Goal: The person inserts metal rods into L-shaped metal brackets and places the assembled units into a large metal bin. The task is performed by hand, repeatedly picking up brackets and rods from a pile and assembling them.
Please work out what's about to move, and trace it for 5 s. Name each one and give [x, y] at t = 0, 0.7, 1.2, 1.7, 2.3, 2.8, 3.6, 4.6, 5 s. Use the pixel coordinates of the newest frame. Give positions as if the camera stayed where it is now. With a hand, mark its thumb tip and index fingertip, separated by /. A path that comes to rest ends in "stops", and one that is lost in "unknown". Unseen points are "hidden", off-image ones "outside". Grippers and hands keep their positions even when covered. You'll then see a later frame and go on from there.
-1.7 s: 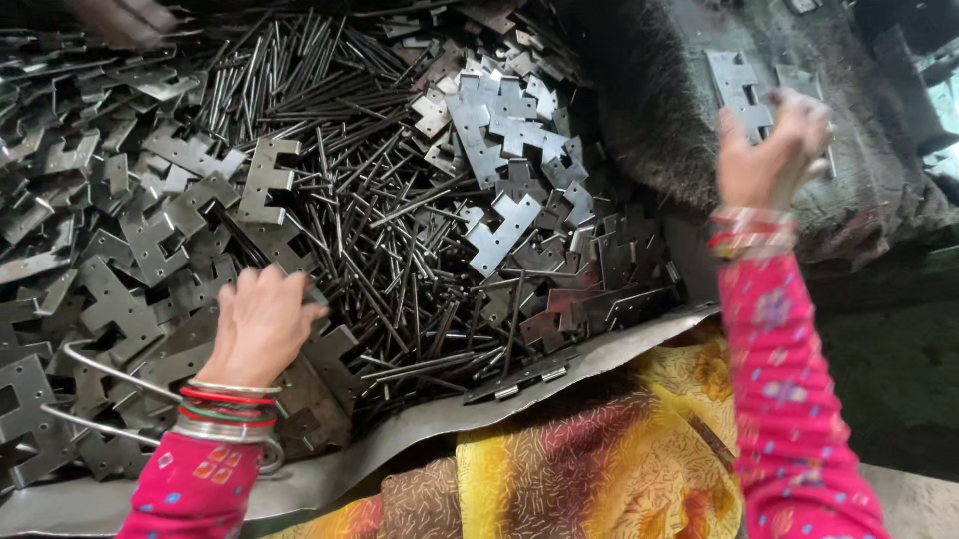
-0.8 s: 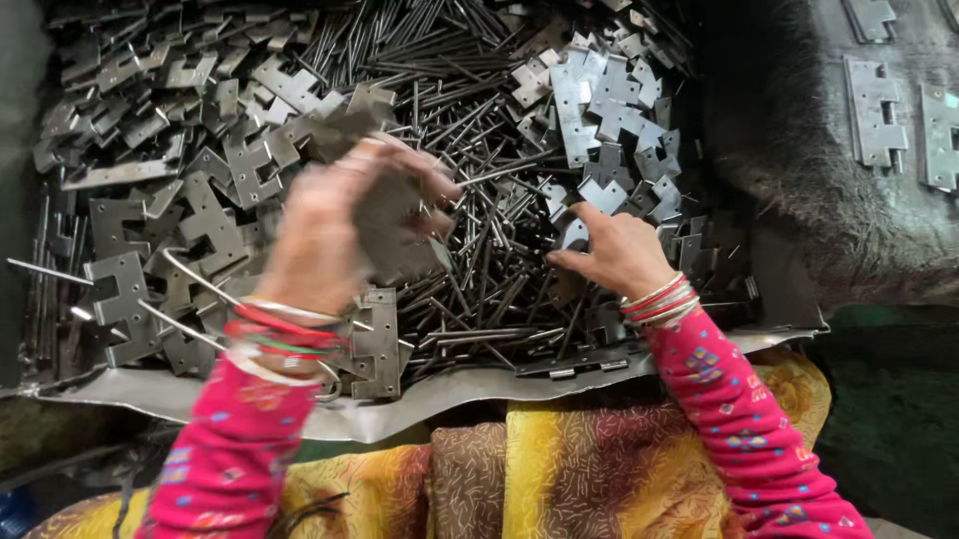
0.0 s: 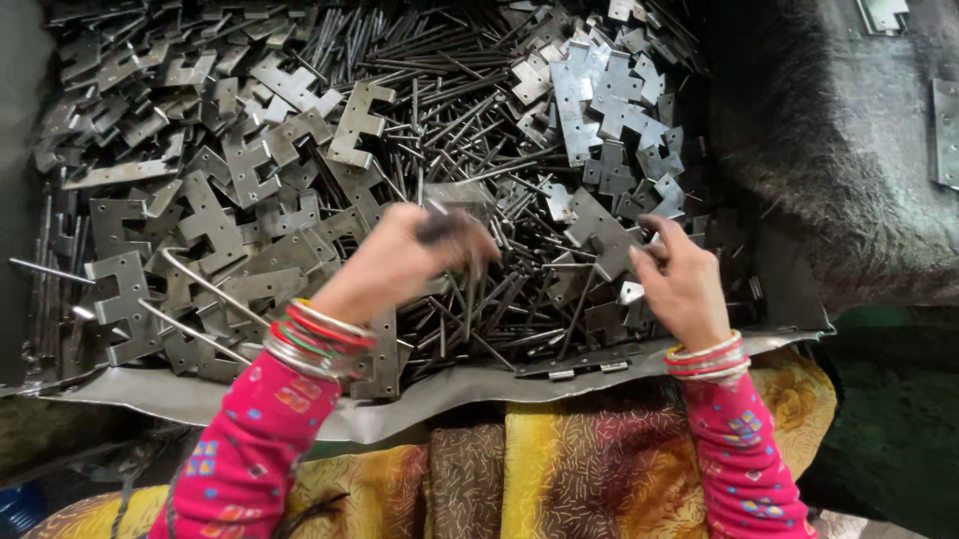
notched steel hinge bracket: [454, 210] [447, 263] [504, 283] [914, 61] [949, 87] [949, 87] hidden hidden hidden
notched steel hinge bracket: [602, 232] [484, 280] hidden hidden hidden hidden hidden hidden hidden
notched steel hinge bracket: hidden hidden hidden hidden [444, 232] [443, 247] [503, 284] [497, 280] [532, 261]
left hand: [478, 245]/[485, 251] [459, 224]/[496, 225] [371, 295]/[372, 282] [391, 304]/[380, 284] [404, 208]/[408, 164] [424, 226]/[469, 205] [492, 306]/[490, 299] [469, 246]/[465, 254] [397, 302]/[396, 296]
right hand: [639, 246]/[643, 222] [508, 305]/[516, 265] [535, 296]/[525, 275] [912, 82]/[930, 75] [687, 221]/[704, 200] [559, 284]/[549, 255] [612, 261]/[617, 235] [517, 295]/[512, 271] [551, 276]/[548, 250]

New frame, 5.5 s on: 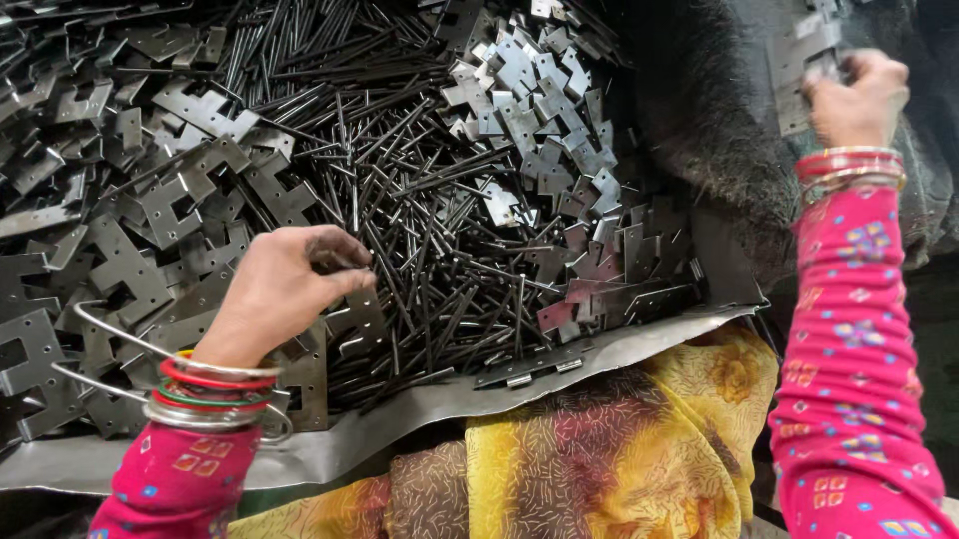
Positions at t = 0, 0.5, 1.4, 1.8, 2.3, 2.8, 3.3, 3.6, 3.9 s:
notched steel hinge bracket: [802, 67] [786, 79] hidden hidden hidden hidden hidden hidden hidden
notched steel hinge bracket: [357, 307] [308, 179] [448, 338] [367, 265] [403, 294] [456, 299] [814, 54] [813, 73] [813, 73]
notched steel hinge bracket: hidden hidden [580, 232] [588, 218] [444, 308] hidden hidden hidden hidden
notched steel hinge bracket: hidden hidden hidden hidden hidden hidden hidden [353, 274] [357, 251]
left hand: [361, 273]/[359, 257] [307, 256]/[334, 167] [426, 333]/[430, 330] [394, 246]/[418, 255] [418, 262]/[440, 261] [303, 282]/[302, 278] [306, 290]/[289, 277] [342, 279]/[326, 266] [316, 219]/[326, 217]
right hand: [816, 77]/[835, 66] [568, 275]/[576, 249] [601, 244]/[602, 221] [599, 249]/[605, 230] [461, 331]/[466, 292] [494, 308]/[485, 285] [807, 78]/[829, 65] [754, 124]/[788, 102] [589, 277]/[594, 241]

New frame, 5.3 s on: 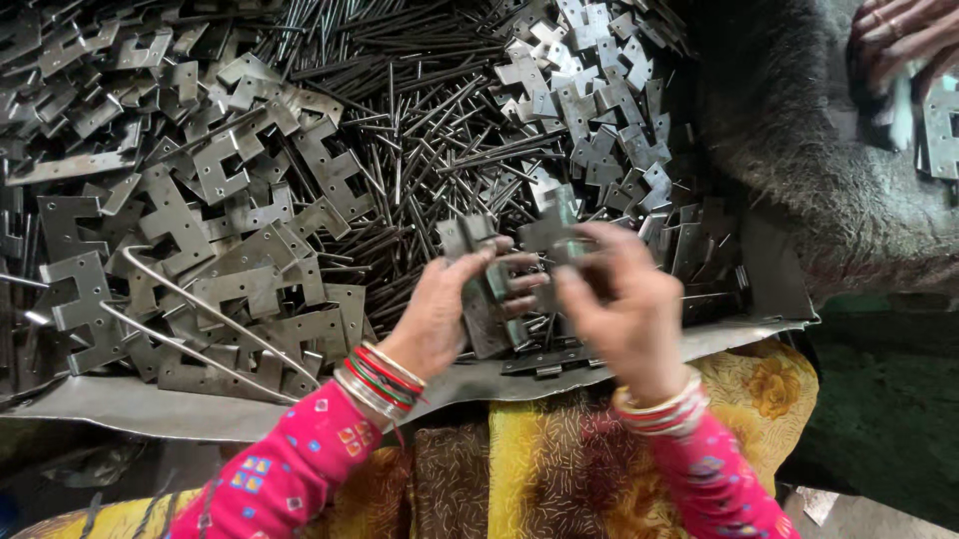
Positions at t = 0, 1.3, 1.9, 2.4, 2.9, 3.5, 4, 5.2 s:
notched steel hinge bracket: [477, 284] [693, 140] [886, 71] [886, 71] [886, 71] hidden hidden hidden
notched steel hinge bracket: hidden [315, 145] [410, 177] [521, 277] [507, 245] [455, 276] [492, 296] [893, 58]
notched steel hinge bracket: hidden hidden hidden [614, 246] [598, 258] hidden hidden hidden
left hand: [477, 242]/[505, 238] [287, 127]/[272, 121] [372, 158]/[407, 184] [519, 311]/[493, 292] [505, 289]/[510, 285] [463, 233]/[493, 235] [409, 260]/[409, 257] [374, 277]/[403, 207]
right hand: [557, 277]/[573, 231] [715, 192]/[722, 187] [746, 164]/[775, 146] [599, 313]/[596, 279] [628, 274]/[632, 250] [487, 350]/[500, 304] [530, 315]/[524, 284] [801, 130]/[829, 104]

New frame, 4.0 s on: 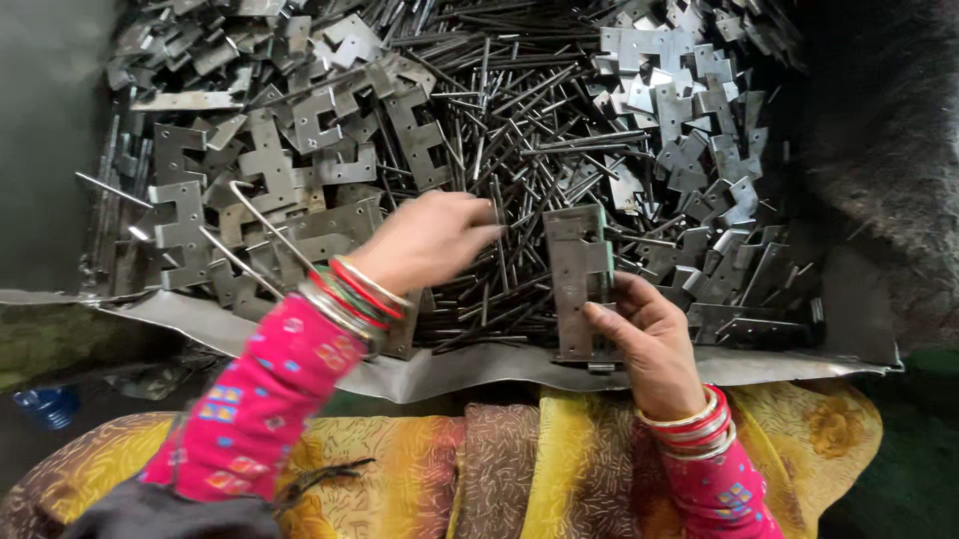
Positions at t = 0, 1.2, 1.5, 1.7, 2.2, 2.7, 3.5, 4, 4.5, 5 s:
notched steel hinge bracket: [578, 284] outside outside outside outside outside hidden hidden hidden hidden
notched steel hinge bracket: hidden [488, 186] [530, 268] [505, 245] [527, 323] [534, 255] [476, 255] [479, 256] [519, 276] outside
dark steel hinge bracket: [619, 360] [619, 360] [594, 353] [577, 354] [628, 295] [620, 266] [588, 219] [498, 272] hidden hidden
thin metal rod: hidden hidden hidden hidden hidden [491, 338] [483, 242] hidden hidden hidden
left hand: [482, 237]/[480, 234] [456, 245]/[493, 183] [526, 304]/[545, 265] [512, 291]/[499, 278] [503, 334]/[496, 331] [522, 297]/[521, 290] [484, 223]/[509, 217] [473, 213]/[514, 227] [348, 213]/[344, 205] [344, 80]/[339, 82]
right hand: [594, 313]/[591, 282] [932, 171]/outside [607, 371]/[611, 339] [587, 366]/[606, 355] [652, 287]/[648, 269] [674, 276]/[678, 263] [604, 236]/[601, 225] [518, 300]/[525, 260] [542, 297]/[537, 270] outside

